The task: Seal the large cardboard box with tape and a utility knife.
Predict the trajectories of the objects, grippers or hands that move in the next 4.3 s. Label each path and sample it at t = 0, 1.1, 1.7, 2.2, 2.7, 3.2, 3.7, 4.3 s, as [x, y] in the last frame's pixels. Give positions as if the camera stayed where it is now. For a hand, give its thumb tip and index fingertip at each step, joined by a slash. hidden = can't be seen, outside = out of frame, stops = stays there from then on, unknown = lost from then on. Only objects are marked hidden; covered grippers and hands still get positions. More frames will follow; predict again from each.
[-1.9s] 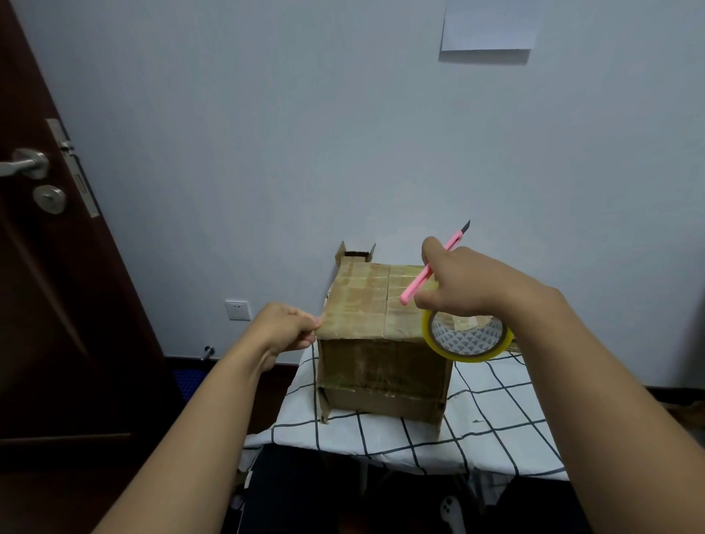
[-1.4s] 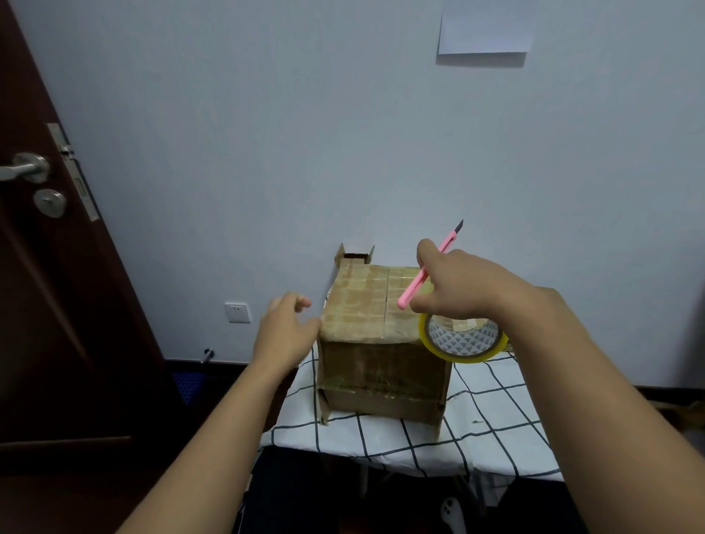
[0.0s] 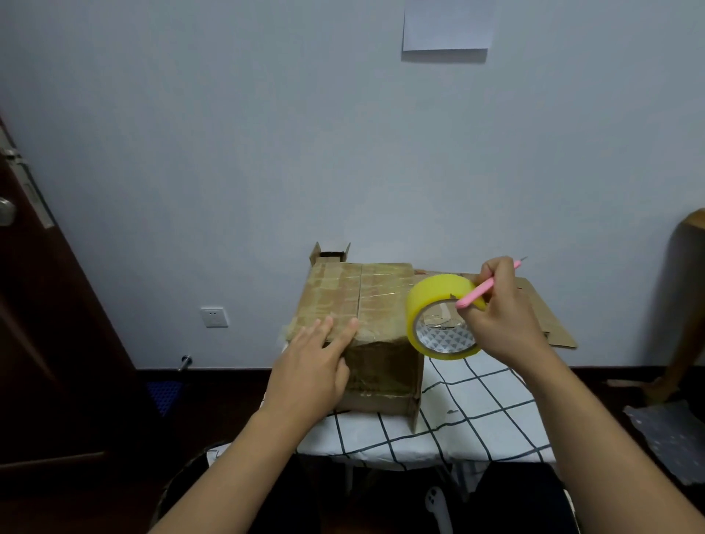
large cardboard box: [361, 330] [364, 331] [356, 332] [355, 331] [356, 333] [360, 330] [343, 331] [325, 346]
yellow tape roll: [445, 317] [473, 358] [463, 365] [468, 366] [478, 387] [454, 399] [480, 401] [463, 393]
pink utility knife: [487, 285] [509, 332] [499, 351] [507, 360] [514, 372] [495, 386] [509, 381] [497, 373]
left hand: [339, 363]/[350, 319] [356, 362]/[361, 317] [423, 356]/[423, 328] [417, 349]/[417, 328] [419, 353]/[419, 333] [422, 355]/[428, 328] [395, 370]/[403, 352] [380, 360]/[385, 351]
right hand: [452, 302]/[480, 283] [480, 350]/[501, 330] [470, 355]/[500, 348] [487, 374]/[507, 363] [495, 387]/[509, 370] [468, 403]/[492, 385] [496, 400]/[505, 378] [481, 391]/[491, 370]

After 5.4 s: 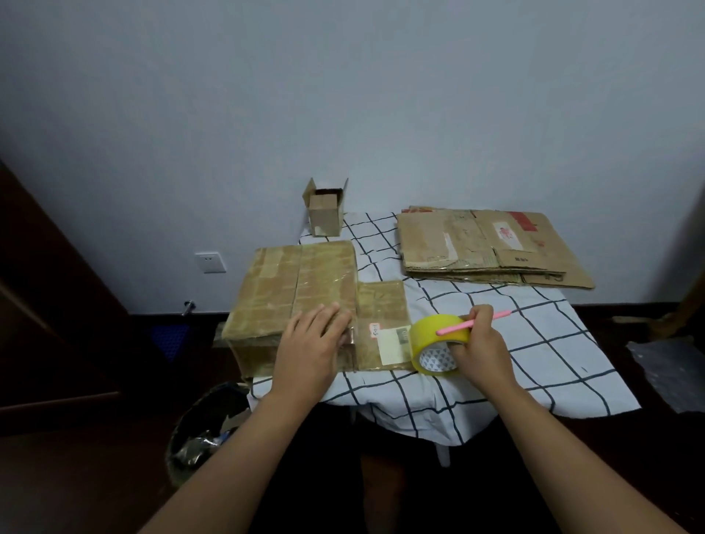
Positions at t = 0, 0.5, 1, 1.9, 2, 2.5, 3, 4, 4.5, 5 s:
yellow tape roll: [439, 346] [457, 346] stops
pink utility knife: [474, 323] [486, 319] [469, 270] [431, 278] [426, 272] [422, 275] [425, 274] [417, 276] [414, 279] [408, 284]
left hand: [338, 336]/[345, 313] [334, 344]/[345, 315] [341, 349]/[351, 316] [340, 346]/[348, 315] [340, 345]/[348, 316] [342, 347]/[348, 316] [341, 345]/[350, 314] [356, 341]/[348, 315] stops
right hand: [454, 342]/[468, 321] [474, 344]/[482, 319] [438, 256]/[445, 271] [411, 287]/[405, 283] [408, 290]/[403, 286] [404, 275]/[406, 286] [406, 285]/[408, 280] [406, 284]/[398, 284] [403, 290]/[395, 290] [394, 290]/[392, 298]

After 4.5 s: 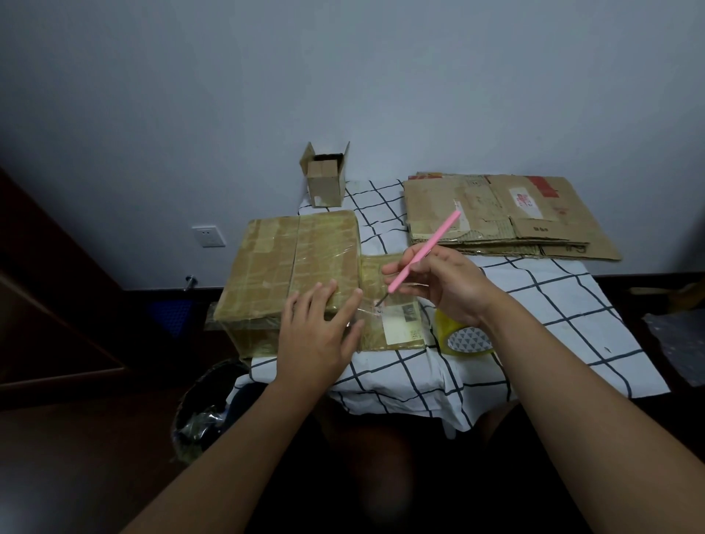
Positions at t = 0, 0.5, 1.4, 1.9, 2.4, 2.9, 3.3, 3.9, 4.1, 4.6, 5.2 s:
yellow tape roll: [464, 333] [464, 333] [464, 333] [471, 329] [470, 321] [481, 332] stops
pink utility knife: [422, 253] [415, 259] [431, 250] [456, 297] [492, 303] [507, 337] [484, 310] [390, 297] [385, 301] [369, 300] [364, 289]
left hand: [357, 321]/[353, 291] [356, 321]/[356, 297] [355, 321]/[355, 296] [354, 321]/[354, 297] [353, 321]/[353, 298] [352, 322]/[354, 298] [355, 322]/[355, 290] [353, 332]/[337, 299] [349, 337]/[337, 301] [336, 340]/[334, 291] [233, 335]/[207, 300]
right hand: [410, 266]/[400, 266] [399, 266]/[398, 275] [412, 255]/[407, 254] [446, 309]/[454, 293] [474, 333]/[477, 305] [494, 364]/[493, 341] [454, 303]/[464, 308] [372, 297]/[384, 298] [363, 300]/[383, 294] [353, 288]/[365, 292] [343, 286]/[360, 288]

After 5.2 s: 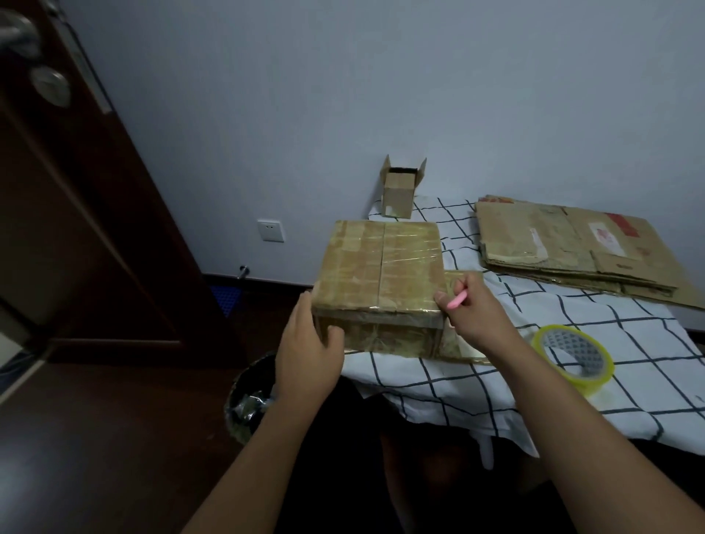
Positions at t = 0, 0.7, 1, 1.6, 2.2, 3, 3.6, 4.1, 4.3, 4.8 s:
pink utility knife: [458, 298] [457, 303] [457, 304] [457, 304] [455, 305] [454, 307] [455, 308] [457, 307] [459, 306] [460, 321]
left hand: [331, 323]/[308, 286] [326, 302]/[317, 301] [320, 305]/[313, 299] [312, 307]/[312, 301] [336, 313]/[310, 278] [387, 309]/[367, 302] [414, 318]/[388, 302] [435, 316]/[388, 300] [433, 315]/[387, 301] [425, 320]/[394, 305]
right hand: [436, 292]/[455, 297] [434, 292]/[452, 299] [435, 292]/[454, 300] [434, 292]/[451, 300] [432, 294]/[450, 301] [436, 294]/[452, 302] [435, 294]/[452, 303] [437, 293]/[452, 301] [437, 293]/[454, 300] [434, 327]/[447, 324]

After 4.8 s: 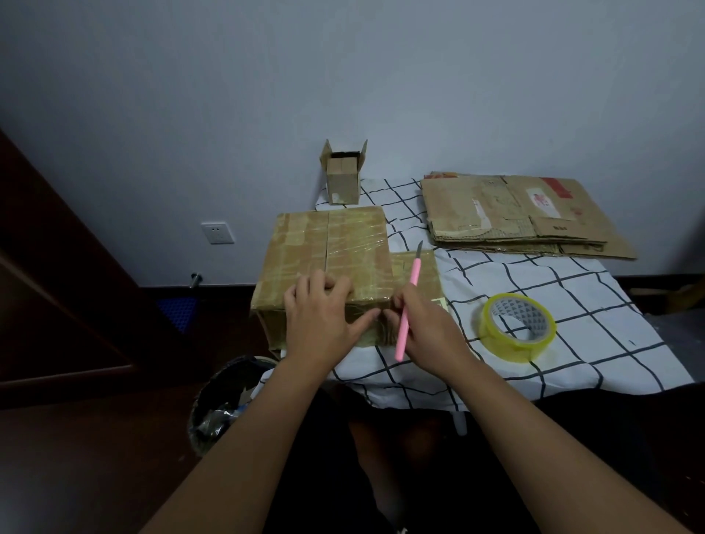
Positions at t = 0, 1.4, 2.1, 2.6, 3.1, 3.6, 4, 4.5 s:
large cardboard box: [326, 277] [325, 277] [326, 277] [326, 278] [297, 206] [343, 178] [359, 189] [370, 260]
pink utility knife: [409, 305] [411, 302] [409, 304] [411, 258] [410, 191] [479, 160] [483, 206] [474, 258]
left hand: [375, 308]/[343, 297] [374, 309]/[343, 298] [374, 308]/[344, 299] [277, 268]/[242, 259] [213, 195]/[210, 192] [254, 111]/[198, 148] [302, 134]/[274, 125] [360, 182]/[344, 191]
right hand: [385, 314]/[397, 309] [385, 310]/[399, 303] [396, 321]/[399, 307] [377, 255]/[404, 256] [371, 179]/[407, 186] [435, 142]/[474, 147] [427, 212]/[474, 200] [409, 274]/[453, 249]

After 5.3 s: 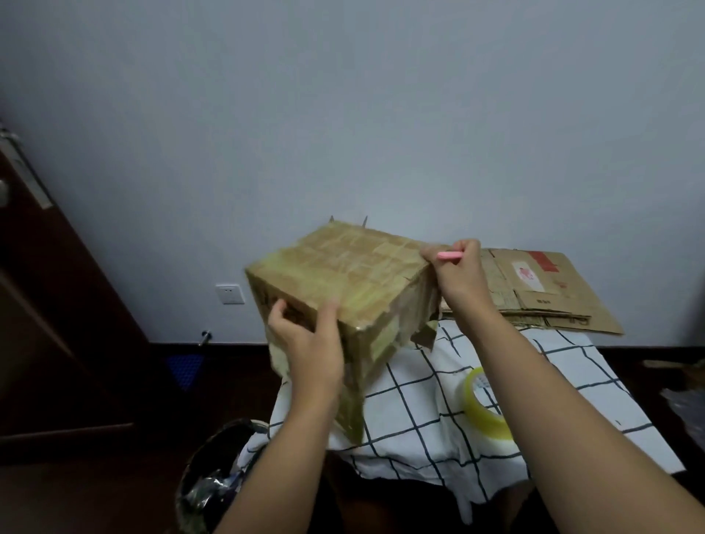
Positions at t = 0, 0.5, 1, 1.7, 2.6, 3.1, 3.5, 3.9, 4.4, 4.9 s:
large cardboard box: [344, 314] [359, 311] [355, 311] [358, 318] [347, 323] stops
yellow tape roll: [489, 403] [489, 403] [489, 403] [512, 382] [393, 254] [374, 257] [371, 254] [393, 239] [395, 270] [395, 282]
pink utility knife: [451, 255] [449, 320] [489, 348] [530, 395] [447, 285] [429, 288] [428, 278] [425, 223] [433, 209] [429, 205]
left hand: [336, 293]/[285, 292] [305, 290]/[304, 281] [295, 292]/[266, 281] [390, 344]/[374, 309] [352, 256]/[373, 227] [345, 260]/[358, 245] [337, 233]/[345, 238] [307, 212]/[321, 221] [282, 211]/[288, 196] [258, 242]/[266, 234]
right hand: [424, 248]/[449, 253] [400, 315]/[439, 308] [455, 339]/[472, 351] [514, 410]/[518, 401] [417, 304]/[425, 288] [400, 303]/[404, 289] [395, 295]/[408, 285] [399, 247]/[407, 233] [362, 272]/[417, 218] [424, 240]/[416, 215]

